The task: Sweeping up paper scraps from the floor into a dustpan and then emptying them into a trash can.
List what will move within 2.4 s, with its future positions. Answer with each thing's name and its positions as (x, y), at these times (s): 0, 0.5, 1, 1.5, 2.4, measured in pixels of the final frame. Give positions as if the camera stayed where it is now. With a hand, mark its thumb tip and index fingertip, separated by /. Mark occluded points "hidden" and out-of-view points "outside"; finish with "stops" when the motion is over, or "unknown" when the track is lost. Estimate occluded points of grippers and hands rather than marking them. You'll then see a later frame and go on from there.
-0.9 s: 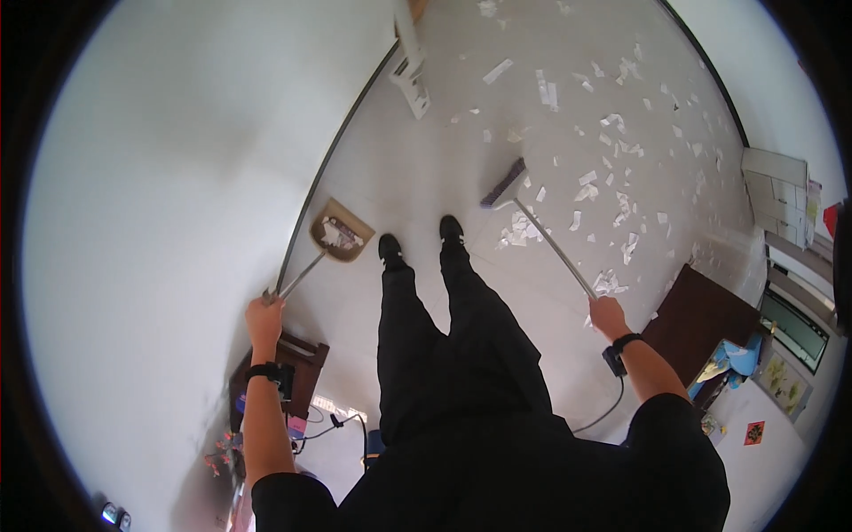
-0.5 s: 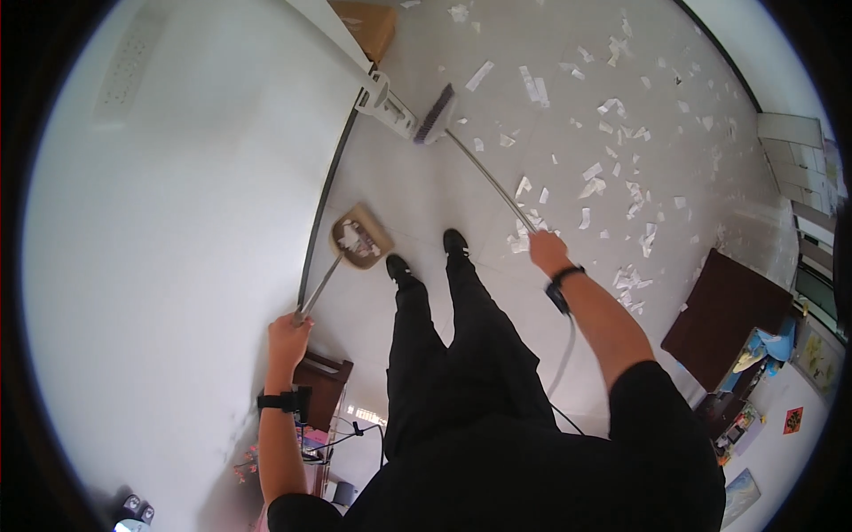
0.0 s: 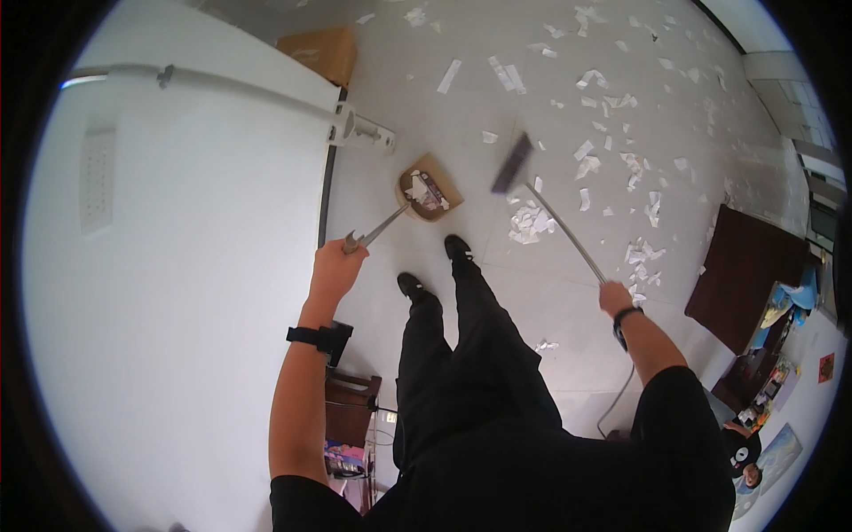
broom with purple bristles and metal handle: (543, 202) (544, 167) (528, 151) (536, 131) (557, 115)
tan long-handled dustpan: (426, 190) (443, 135) (420, 92) (441, 91) (446, 102)
left hand: (360, 253)/(355, 256) (381, 164)/(375, 168) (377, 136)/(372, 146) (394, 136)/(385, 145) (395, 148)/(388, 156)
right hand: (594, 286)/(599, 292) (594, 278)/(603, 286) (584, 232)/(589, 241) (592, 250)/(597, 267) (622, 190)/(628, 199)

